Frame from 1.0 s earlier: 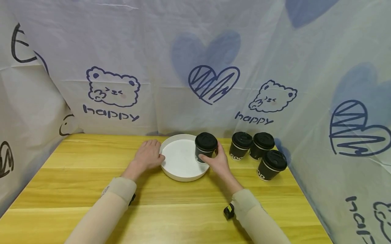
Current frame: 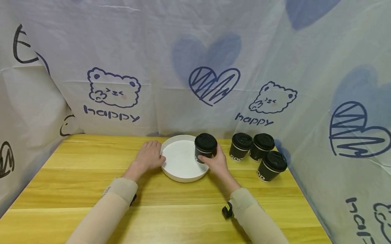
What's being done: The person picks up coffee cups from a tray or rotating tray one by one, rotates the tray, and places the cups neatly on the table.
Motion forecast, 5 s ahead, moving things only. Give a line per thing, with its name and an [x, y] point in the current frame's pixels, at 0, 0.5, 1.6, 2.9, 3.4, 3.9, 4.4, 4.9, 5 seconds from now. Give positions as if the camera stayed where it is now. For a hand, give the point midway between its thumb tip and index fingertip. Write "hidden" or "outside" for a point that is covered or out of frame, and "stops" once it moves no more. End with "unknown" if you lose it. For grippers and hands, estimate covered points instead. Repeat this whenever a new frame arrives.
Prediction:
black lidded coffee cup: [205, 148] [205, 147] [215, 148] [234, 158] [241, 162] [246, 164] stops
right hand: [203, 147] [204, 146] [212, 148] [231, 156] [238, 159] [244, 162] [246, 161] stops

